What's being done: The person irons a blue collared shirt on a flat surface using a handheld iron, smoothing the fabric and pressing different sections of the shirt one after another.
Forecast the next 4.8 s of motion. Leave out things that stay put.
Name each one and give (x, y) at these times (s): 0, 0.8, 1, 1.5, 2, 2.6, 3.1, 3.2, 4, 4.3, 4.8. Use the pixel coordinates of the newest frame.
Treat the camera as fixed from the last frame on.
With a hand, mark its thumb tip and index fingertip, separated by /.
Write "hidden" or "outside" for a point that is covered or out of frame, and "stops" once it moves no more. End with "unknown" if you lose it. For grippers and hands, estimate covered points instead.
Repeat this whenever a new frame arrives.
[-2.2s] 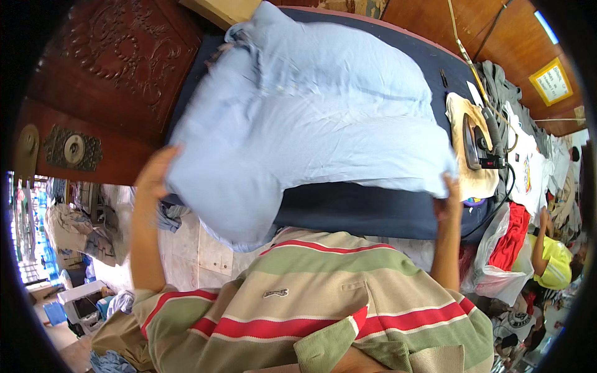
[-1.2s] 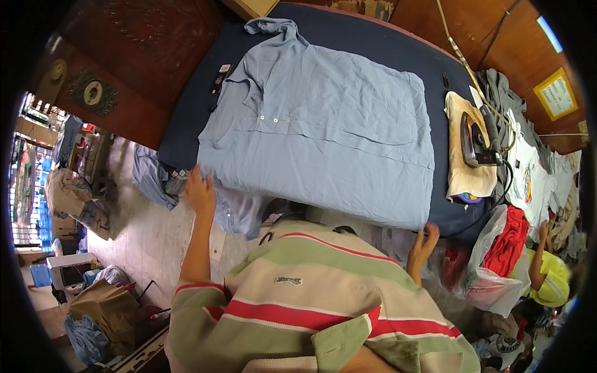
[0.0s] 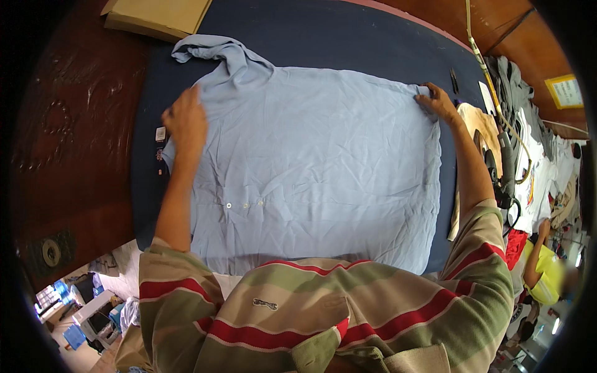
light blue button shirt: (308, 168) (324, 168) (298, 170) stops
steam iron: (494, 168) (494, 168) (494, 168) (494, 168) (494, 168) (491, 168) (373, 155) (332, 155) (209, 131) (204, 143) (201, 135)
white-backed garment tag: (160, 139) (160, 139) (160, 139) (160, 139) (160, 139) (160, 139) (160, 139) (160, 139) (144, 167) (141, 198) (141, 198)
left hand: (202, 104)/(201, 85) (279, 70)/(282, 60) (245, 115)/(244, 99) (188, 120)/(184, 101) unknown
right hand: (420, 97)/(423, 88) (427, 96)/(434, 85) (410, 130)/(419, 111) (409, 134)/(419, 113) (398, 107)/(409, 91) (499, 149)/(506, 147) (376, 131)/(377, 103) (338, 130)/(335, 102) (175, 107)/(194, 89) (172, 127)/(192, 105) (170, 118)/(187, 99)

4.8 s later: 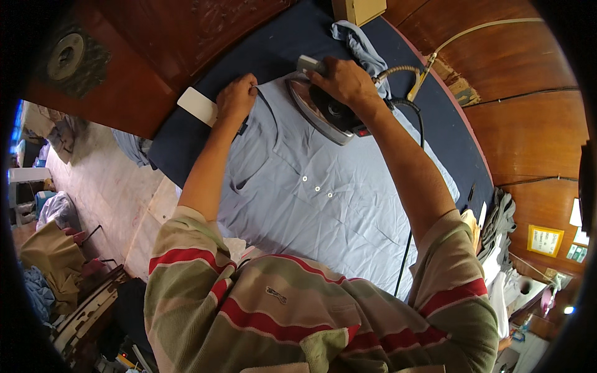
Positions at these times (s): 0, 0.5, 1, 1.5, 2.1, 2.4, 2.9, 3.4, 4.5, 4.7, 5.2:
steam iron: (325, 107) (311, 95) (334, 161) (341, 147) (355, 127) (338, 145) (323, 147) (319, 149) (314, 135) (323, 144) (340, 155)
left hand: (254, 89)/(253, 85) (255, 87)/(252, 81) (254, 86)/(251, 82) (269, 81)/(272, 68) (295, 92)/(297, 74) (296, 91)/(297, 75) (292, 82)/(296, 70) (277, 79)/(289, 62) (265, 147)/(262, 147) (266, 147)/(264, 147) (260, 143)/(257, 142)
right hand: (313, 71)/(329, 70) (287, 62)/(304, 59) (321, 151)/(334, 137) (327, 126)/(345, 118) (343, 94)/(361, 94) (324, 131)/(338, 117) (307, 130)/(322, 116) (300, 135)/(318, 120) (294, 117)/(307, 100) (307, 135)/(314, 112) (329, 152)/(330, 130)

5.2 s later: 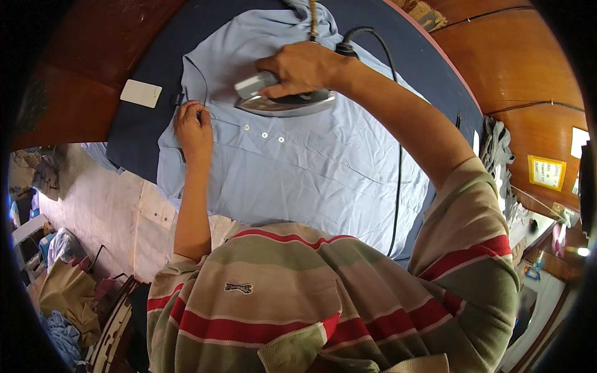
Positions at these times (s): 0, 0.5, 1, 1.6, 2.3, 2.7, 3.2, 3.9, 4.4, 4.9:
steam iron: (285, 96) (387, 158) (389, 92) (369, 64) (355, 63) (359, 75) (366, 93) (425, 112) (429, 145) (462, 165)
left hand: (204, 109)/(201, 109) (200, 109)/(196, 106) (328, 41)/(333, 33) (309, 25)/(312, 18) (235, 23)/(224, 23) (232, 23)/(222, 21) (332, 37)/(336, 34) (331, 50)/(338, 34) (371, 85)/(384, 73) (407, 195)/(412, 195)
right hand: (265, 94)/(265, 72) (389, 155)/(394, 140) (390, 60)/(400, 66) (358, 30)/(369, 36) (342, 36)/(354, 35) (350, 46)/(364, 49) (354, 77)/(366, 73) (425, 85)/(430, 83) (431, 130)/(433, 122) (473, 148)/(479, 140)

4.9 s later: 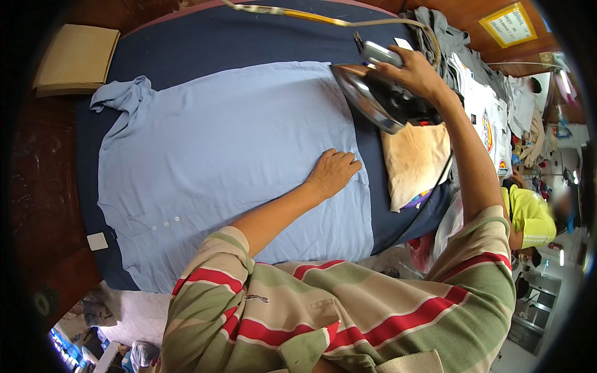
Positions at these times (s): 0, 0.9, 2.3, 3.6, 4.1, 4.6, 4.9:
steam iron: (382, 96) (316, 90) (270, 92) (284, 87) (323, 85) (401, 102) (402, 118)
left hand: (349, 170)/(354, 167) (362, 187)/(367, 185) (193, 97)/(196, 87) (162, 98)/(158, 96) (161, 93)/(160, 92) (327, 91)/(327, 73) (325, 95)/(326, 73)
right hand: (377, 67)/(386, 50) (305, 70)/(312, 53) (245, 77)/(260, 61) (259, 66)/(271, 54) (308, 61)/(316, 44) (401, 62)/(411, 62) (403, 87)/(411, 79)

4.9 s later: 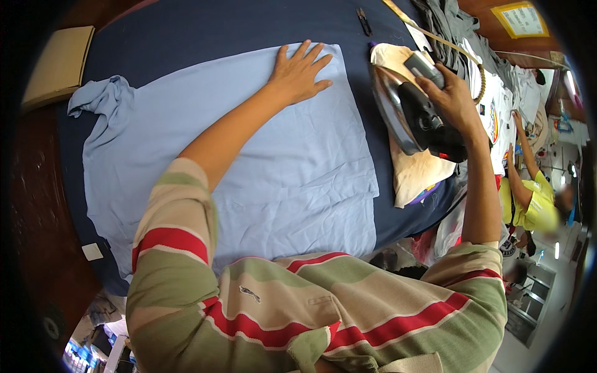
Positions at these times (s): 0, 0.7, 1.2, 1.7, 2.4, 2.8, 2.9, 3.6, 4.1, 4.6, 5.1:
steam iron: (415, 110) (327, 116) (318, 121) (218, 166) (237, 139) (214, 185) (202, 216) (319, 106) (316, 101) (335, 144) (291, 184)
left hand: (325, 77)/(327, 52) (153, 124)/(139, 105) (141, 222)/(139, 222) (201, 216)/(189, 203) (212, 204)/(212, 198) (227, 230)/(225, 227) (222, 236)/(216, 233) (345, 189)/(350, 173) (371, 186)/(366, 180) (296, 190)/(296, 177) (294, 205)/(295, 205)
right hand: (419, 77)/(426, 66) (313, 83)/(328, 71) (296, 98)/(314, 82) (181, 168)/(196, 136) (195, 131)/(208, 101) (185, 192)/(188, 160) (177, 221)/(177, 189) (294, 89)/(301, 64) (288, 83)/(294, 58) (319, 134)/(323, 105) (275, 198)/(279, 163)

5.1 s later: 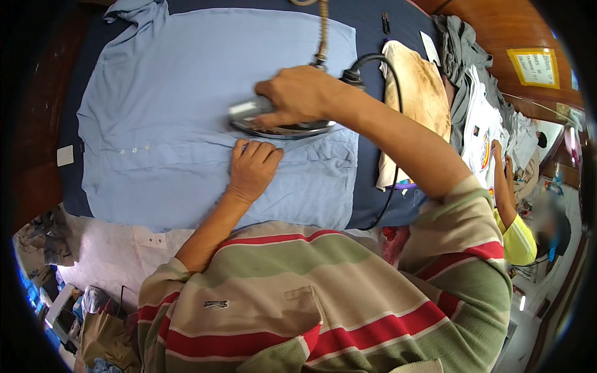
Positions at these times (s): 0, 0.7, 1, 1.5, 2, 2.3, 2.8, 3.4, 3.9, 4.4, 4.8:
light blue button shirt: (219, 121) (219, 121) (219, 121) (219, 121) (219, 121) (219, 121) (219, 121) (219, 121) (219, 121) (222, 120) (223, 132)
steam iron: (282, 119) (313, 85) (230, 87) (145, 111) (119, 127) (118, 129) (123, 126) (283, 105) (377, 93) (431, 109) (438, 115)
left hand: (277, 155)/(278, 153) (282, 155)/(282, 153) (207, 132)/(205, 115) (111, 133)/(108, 137) (103, 145)/(101, 142) (92, 154)/(91, 149) (87, 153)/(90, 149) (97, 142)/(96, 147) (99, 146)/(95, 147) (88, 108)/(85, 104) (104, 66)/(102, 65)
right hand: (263, 125)/(277, 100) (297, 58)/(307, 46) (216, 69)/(224, 50) (128, 106)/(137, 85) (100, 141)/(103, 121) (98, 149)/(98, 132) (98, 152)/(97, 139) (296, 103)/(291, 82) (387, 65)/(400, 44) (442, 85)/(454, 77) (342, 32)/(349, 26)

